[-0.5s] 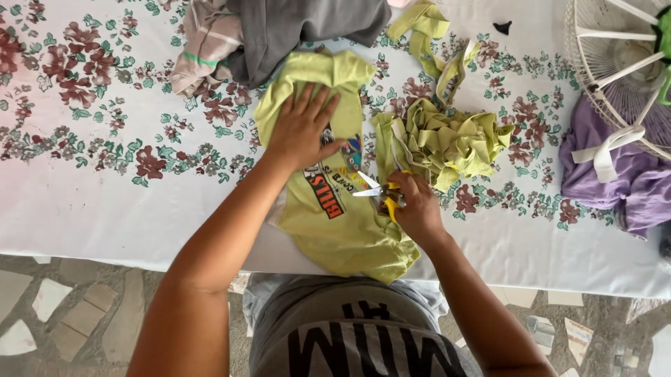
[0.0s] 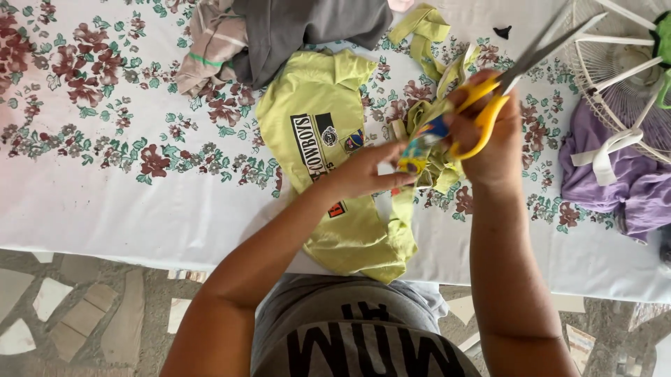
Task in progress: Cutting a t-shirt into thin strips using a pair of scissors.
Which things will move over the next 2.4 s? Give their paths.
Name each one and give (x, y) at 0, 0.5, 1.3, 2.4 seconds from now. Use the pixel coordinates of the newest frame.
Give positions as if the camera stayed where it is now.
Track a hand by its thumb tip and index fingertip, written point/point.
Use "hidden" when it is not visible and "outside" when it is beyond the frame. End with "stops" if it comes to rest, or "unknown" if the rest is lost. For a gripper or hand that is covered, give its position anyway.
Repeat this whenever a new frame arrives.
yellow-handled scissors: (505, 84) (494, 100) (459, 104) (427, 188)
lime green printed t-shirt: (327, 162) (327, 162) (327, 162) (341, 130)
lime green fabric strip with blue print: (413, 159) (409, 157) (439, 146) (448, 147)
left hand: (409, 181)/(414, 146) (386, 141)/(384, 134) (342, 167)/(339, 139) (385, 183)/(389, 181)
right hand: (447, 112)/(472, 82) (450, 135)/(453, 126) (453, 125)/(474, 96) (408, 205)/(418, 190)

